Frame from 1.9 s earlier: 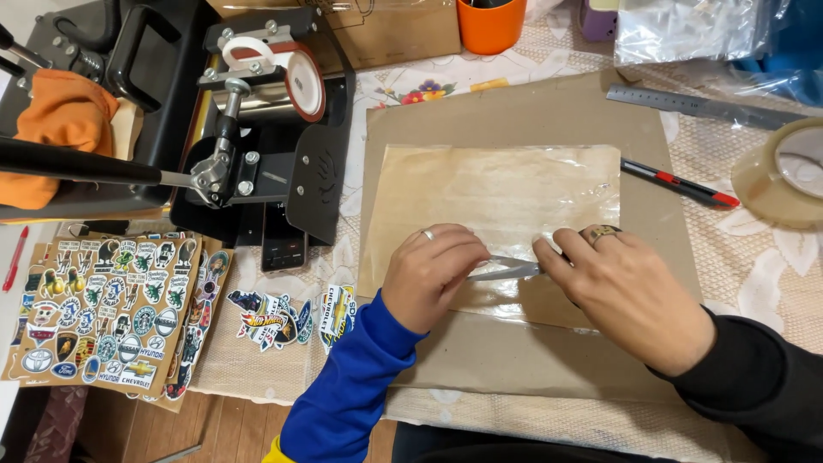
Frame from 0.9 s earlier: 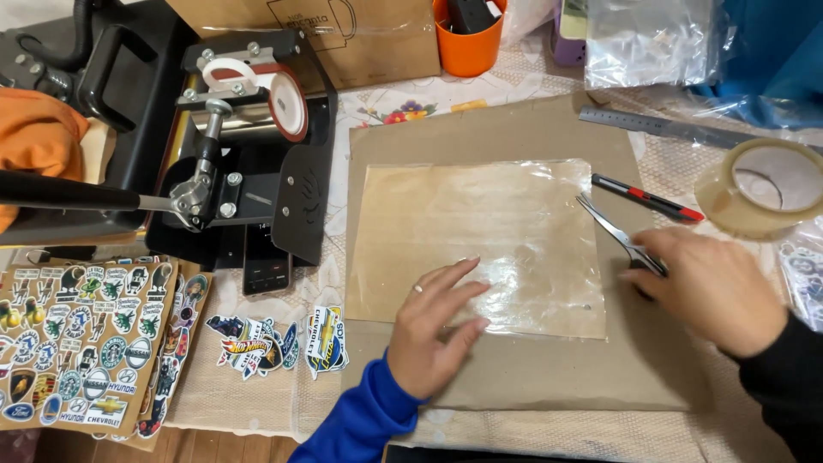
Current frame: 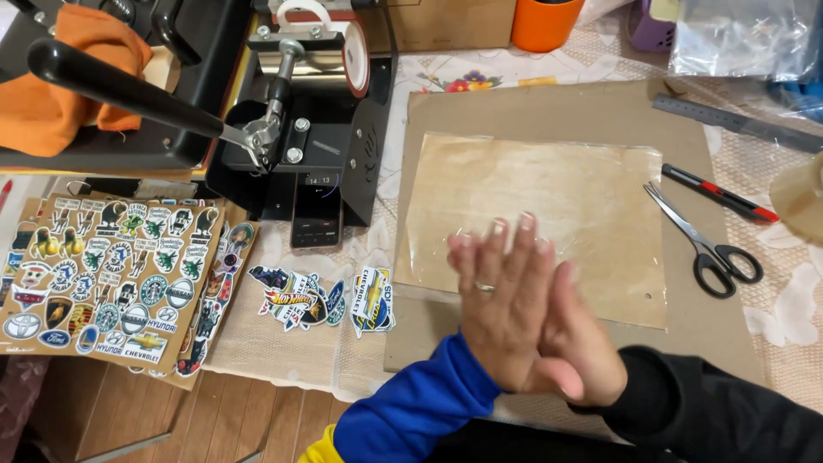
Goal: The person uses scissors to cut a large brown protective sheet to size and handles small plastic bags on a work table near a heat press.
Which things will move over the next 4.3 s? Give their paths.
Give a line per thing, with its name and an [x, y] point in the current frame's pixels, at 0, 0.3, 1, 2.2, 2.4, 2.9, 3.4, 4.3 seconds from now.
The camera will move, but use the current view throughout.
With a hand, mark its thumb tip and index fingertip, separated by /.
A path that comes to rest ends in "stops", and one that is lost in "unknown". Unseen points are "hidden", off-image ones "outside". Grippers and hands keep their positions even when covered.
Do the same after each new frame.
black-handled scissors: [702, 243] [702, 243] [702, 243] [702, 243] [702, 243] [702, 243] [702, 243] [738, 234]
crumpled clear tape scrap: [563, 283] [587, 286] [640, 293] hidden hidden hidden hidden hidden
left hand: [567, 403]/[545, 247] [559, 382]/[480, 241] [481, 275]/[426, 185] [414, 237]/[381, 191] [411, 235]/[379, 191] [410, 234]/[380, 191] [413, 232]/[383, 190] [402, 198]/[377, 198]
right hand: [568, 262]/[478, 231] [549, 283]/[470, 239] [646, 307]/[618, 283] outside outside outside unknown

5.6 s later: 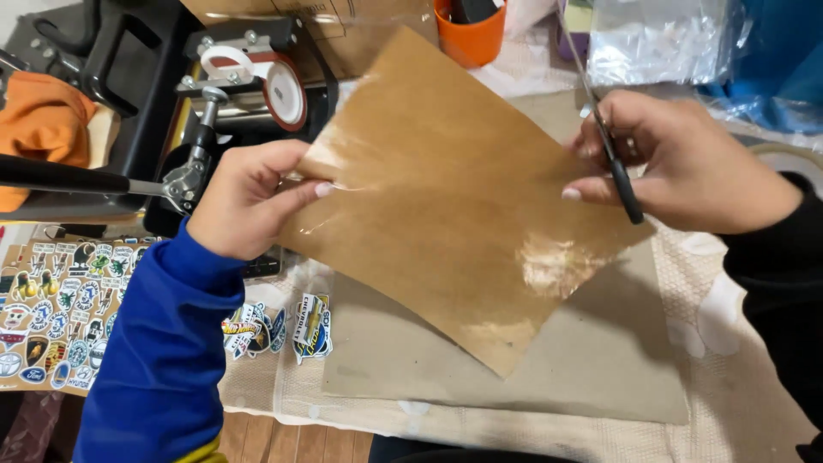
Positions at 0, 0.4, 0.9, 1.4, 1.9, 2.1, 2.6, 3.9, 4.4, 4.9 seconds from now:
black-handled scissors: [607, 141] [674, 98] [693, 80] [607, 70] [595, 273] [568, 324] stops
glossy brown paper sheet: [457, 199] [487, 105] [441, 113] [425, 127] [343, 147] [340, 160] [352, 176] [355, 175] [349, 168] [349, 168]
left hand: [329, 182]/[338, 160] [469, 386]/[470, 357] [464, 275]/[477, 267] [454, 258]/[480, 294] [438, 265]/[456, 298] [436, 272]/[459, 303] [448, 281]/[466, 315] [451, 287]/[467, 317] [451, 289]/[471, 313] [449, 293]/[467, 327]
right hand: [578, 201]/[607, 160] [597, 132]/[656, 99] [601, 110]/[677, 71] [550, 90]/[587, 60] [554, 304]/[567, 278] [522, 350]/[547, 326] [518, 335]/[546, 333] [522, 336]/[550, 335] stops

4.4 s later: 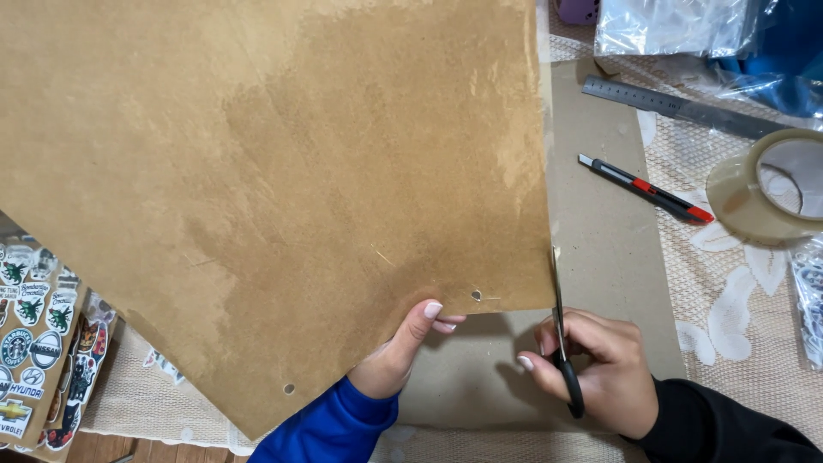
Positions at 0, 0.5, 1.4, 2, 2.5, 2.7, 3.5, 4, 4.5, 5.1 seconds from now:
black-handled scissors: [562, 337] [562, 340] [582, 336] [582, 331] [583, 335] [591, 334] [609, 310] [604, 306] [619, 311] [629, 302]
glossy brown paper sheet: [306, 154] [307, 154] [348, 150] [348, 147] [348, 144] [355, 141] [379, 144] [377, 140] [389, 142] [404, 145]
left hand: [436, 303]/[458, 328] [433, 306]/[453, 342] [453, 328]/[471, 357] [458, 326]/[474, 355] [455, 327]/[474, 355] [458, 333]/[471, 369] [466, 344]/[472, 382] [465, 345]/[473, 381] [468, 351]/[475, 388] [470, 357]/[476, 394]
right hand: [519, 356]/[552, 359] [521, 360]/[553, 360] [541, 344]/[559, 340] [545, 339]/[564, 341] [543, 349]/[563, 338] [550, 346]/[569, 336] [556, 330]/[592, 337] [555, 325]/[588, 335] [564, 330]/[601, 331] [577, 315]/[605, 326]

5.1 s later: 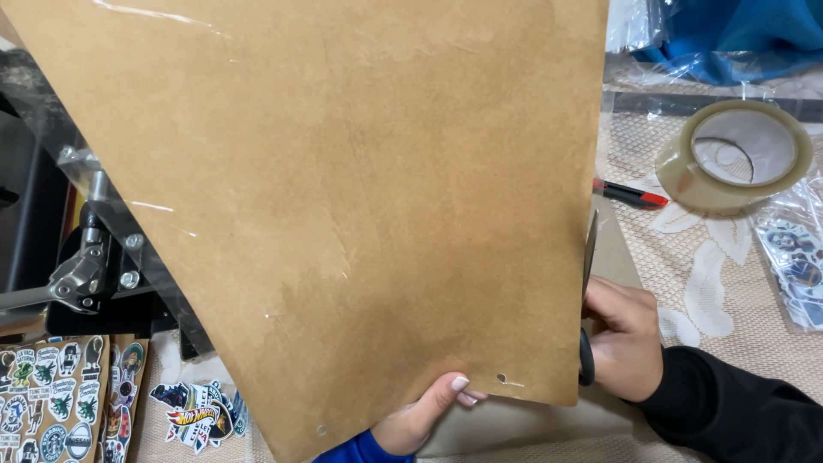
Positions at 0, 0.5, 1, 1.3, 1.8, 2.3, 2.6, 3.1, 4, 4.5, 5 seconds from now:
black-handled scissors: [586, 296] [591, 294] [589, 287] [588, 287] [589, 284] [592, 303] [607, 273] [616, 260] [621, 257] [625, 263] [620, 256]
glossy brown paper sheet: [360, 186] [365, 188] [364, 186] [365, 186] [367, 187] [371, 186] [386, 187] [398, 188] stops
left hand: [459, 375]/[474, 410] [463, 376]/[477, 412] [462, 377]/[477, 411] [463, 375]/[475, 412] [467, 378]/[479, 414] [469, 379]/[479, 418] [476, 384]/[485, 421] [479, 390]/[488, 424] [477, 388]/[487, 419] stops
right hand: [540, 318]/[570, 323] [540, 317]/[571, 317] [546, 313]/[574, 320] [548, 315]/[573, 319] [545, 310]/[569, 317] [544, 314]/[564, 311] [547, 314]/[575, 299] [554, 296]/[578, 289] [566, 286]/[596, 293] [566, 288]/[599, 295] [567, 285]/[601, 297]

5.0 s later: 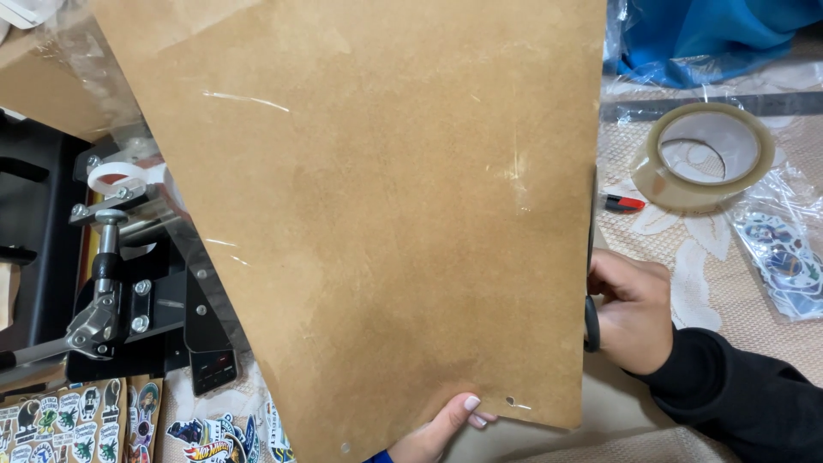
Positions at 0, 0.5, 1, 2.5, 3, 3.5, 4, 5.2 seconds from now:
black-handled scissors: [592, 257] [604, 255] [608, 274] [517, 192] [537, 204] [543, 207] [551, 203] [564, 188]
glossy brown paper sheet: [383, 203] [399, 208] [404, 209] [368, 168] [385, 177] [392, 187] [398, 187] [405, 179]
left hand: [471, 396]/[482, 428] [478, 398]/[489, 431] [478, 401]/[493, 430] [427, 362]/[452, 382] [434, 367]/[456, 391] [437, 371]/[465, 394] [441, 374]/[464, 398] [444, 376]/[461, 402]
right hand: [545, 290]/[579, 299] [557, 284]/[585, 294] [560, 277]/[583, 281] [466, 195]/[475, 185] [471, 178]/[489, 159] [483, 158]/[495, 151] [492, 146]/[501, 145] [503, 133]/[517, 127]

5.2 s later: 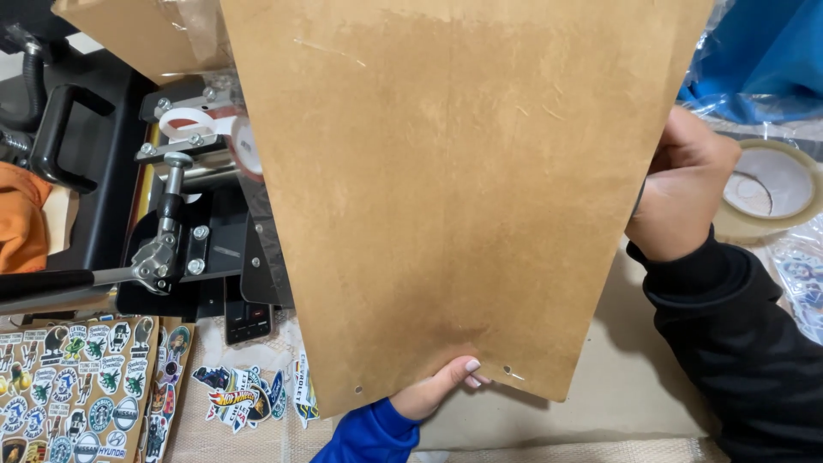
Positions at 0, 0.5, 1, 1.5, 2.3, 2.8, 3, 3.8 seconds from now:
black-handled scissors: [640, 193] [647, 192] [705, 119] [580, 274] [554, 299] [552, 277] [546, 281] hidden
glossy brown paper sheet: [453, 167] [454, 164] [454, 193] [471, 250] stops
thin clear tape offcut: hidden hidden hidden [534, 244] [509, 284] [496, 283] [508, 273] hidden
left hand: [471, 357]/[482, 386] [473, 357]/[483, 386] [473, 348]/[487, 377] [453, 338]/[496, 387] [503, 288]/[505, 279] [498, 288]/[497, 279] [515, 278]/[503, 262] [736, 181]/[745, 177]
right hand: [589, 133]/[605, 128] [596, 124]/[616, 134] [645, 108]/[674, 129] [598, 272]/[609, 282] [590, 290]/[567, 285] [584, 280]/[575, 273] [572, 290]/[558, 271] [560, 291]/[566, 308]

